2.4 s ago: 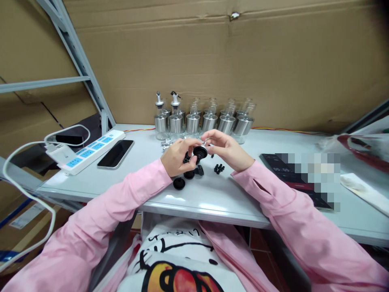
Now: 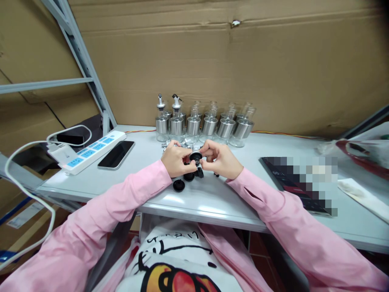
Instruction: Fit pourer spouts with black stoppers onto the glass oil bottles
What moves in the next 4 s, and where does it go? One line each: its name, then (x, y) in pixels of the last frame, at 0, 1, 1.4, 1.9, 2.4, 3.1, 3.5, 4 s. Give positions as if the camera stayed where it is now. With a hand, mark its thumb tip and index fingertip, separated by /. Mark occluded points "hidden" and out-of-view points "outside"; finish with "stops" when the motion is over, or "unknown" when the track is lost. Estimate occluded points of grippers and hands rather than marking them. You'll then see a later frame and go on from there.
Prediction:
silver pourer spout with black stopper: (196, 156) (198, 148) (198, 149) (193, 152) (190, 151) (188, 153) (190, 154) (193, 155)
left hand: (195, 162)/(185, 163) (196, 155)/(197, 147) (201, 159)/(201, 147) (195, 158)/(196, 150) (189, 158)/(190, 153) (186, 161)/(189, 156) (199, 157)/(189, 157) (200, 157)/(191, 159)
right hand: (199, 163)/(204, 156) (199, 158)/(202, 150) (199, 156)/(201, 151) (200, 154)/(200, 153) (213, 156)/(212, 156) (204, 151)/(205, 154) (205, 149)/(205, 151) (201, 154)/(202, 151)

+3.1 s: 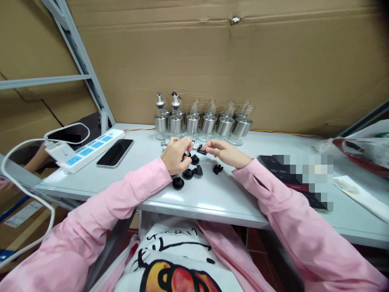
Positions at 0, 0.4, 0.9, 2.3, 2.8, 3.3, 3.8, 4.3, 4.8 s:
silver pourer spout with black stopper: (188, 151) (189, 152) (192, 153) (193, 158) stops
left hand: (185, 159)/(189, 154) (198, 155)/(189, 155) (199, 155)/(190, 158) (204, 170)/(192, 160) (204, 167)/(193, 161) (203, 164)/(192, 158) (203, 165)/(192, 157) (203, 163)/(192, 158) (200, 164)/(190, 155)

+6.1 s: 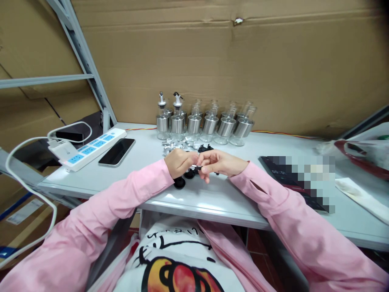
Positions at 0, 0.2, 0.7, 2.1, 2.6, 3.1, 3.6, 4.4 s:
silver pourer spout with black stopper: (194, 166) (193, 166) (194, 166) (195, 155) (209, 135) (221, 125) (240, 118) (237, 126)
black spout lever cap: (198, 168) (198, 168) (198, 167) (200, 156) (220, 131) (232, 122) (253, 115) (251, 119)
glass oil bottle with steel sleeve: (194, 124) (194, 124) (194, 124) (194, 124) (194, 124) (194, 122) (208, 116) (222, 172)
left hand: (198, 157)/(194, 168) (198, 156)/(195, 167) (197, 157)/(194, 165) (196, 159)/(193, 153) (194, 126)/(192, 113) (197, 111)/(198, 107) (209, 86)/(207, 84) (237, 146)/(231, 143)
right hand: (202, 172)/(201, 168) (200, 172)/(202, 166) (200, 168)/(202, 165) (202, 157)/(202, 155) (214, 135)/(215, 132) (232, 120)/(228, 119) (253, 115)/(249, 113) (245, 118)/(247, 115)

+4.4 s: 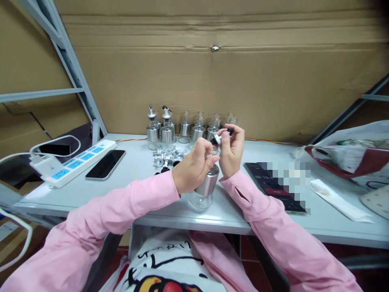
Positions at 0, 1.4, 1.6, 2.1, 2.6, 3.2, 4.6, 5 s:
silver pourer spout with black stopper: (218, 138) (200, 134) (199, 132) (198, 136) (199, 138) (197, 139) (190, 92) (184, 107)
black spout lever cap: (229, 131) (202, 127) (200, 125) (199, 128) (201, 131) (197, 130) (191, 83) (186, 102)
glass oil bottle with steel sleeve: (205, 182) (195, 178) (194, 175) (197, 176) (194, 177) (196, 177) (188, 127) (184, 131)
left hand: (218, 157)/(212, 154) (207, 153)/(197, 136) (205, 153)/(195, 134) (204, 152)/(194, 140) (204, 152)/(194, 143) (203, 151)/(194, 141) (194, 103)/(191, 96) (187, 116)/(184, 109)
right hand: (224, 131)/(226, 128) (203, 148)/(199, 135) (200, 152)/(197, 133) (201, 151)/(196, 135) (202, 152)/(200, 139) (201, 151)/(202, 142) (215, 133)/(213, 130) (211, 136)/(208, 134)

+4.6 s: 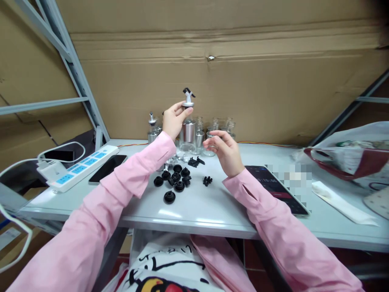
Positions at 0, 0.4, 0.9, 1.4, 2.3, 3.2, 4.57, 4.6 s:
silver pourer spout with black stopper: (188, 100) (184, 113) (185, 119) stops
black spout lever cap: (189, 92) (185, 108) (186, 114) stops
glass oil bottle with steel sleeve: (188, 132) (184, 135) (184, 139) stops
black round stopper: (185, 172) (185, 172) (185, 172) (185, 172) (184, 173) (190, 164) stops
left hand: (193, 110)/(190, 103) (187, 122)/(183, 115) (187, 127)/(184, 121) (177, 141)/(177, 130) (174, 160)/(176, 161) (185, 166)/(188, 164) (184, 166)/(187, 160) (184, 165)/(187, 160)
right hand: (213, 137)/(211, 135) (209, 140)/(207, 138) (207, 141)/(205, 140) (203, 142)/(200, 143) (188, 175)/(188, 176) (193, 163)/(188, 160) stops

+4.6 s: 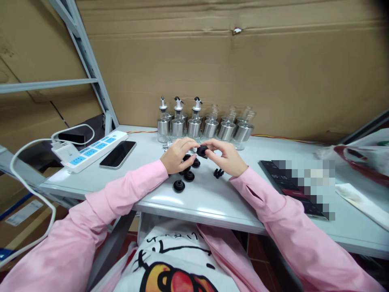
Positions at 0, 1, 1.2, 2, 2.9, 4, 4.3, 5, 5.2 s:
black round stopper: (202, 151) (200, 152) (199, 154) (196, 163) (195, 163) hidden hidden hidden hidden
silver pourer spout: hidden hidden hidden hidden (181, 149) (198, 156) (199, 160) stops
left hand: (195, 154)/(199, 149) (192, 152)/(193, 154) (191, 154)/(192, 156) (186, 145)/(188, 146) (180, 152)/(178, 151) (202, 167)/(192, 162) (203, 176)/(191, 164) (203, 177)/(185, 167) (203, 177)/(185, 167)
right hand: (206, 151)/(200, 150) (201, 152)/(199, 147) (200, 153)/(201, 152) (200, 170)/(202, 164) (201, 180)/(199, 177) (199, 153)/(201, 156) (199, 155)/(203, 161) (214, 169)/(215, 169) (212, 167)/(213, 167)

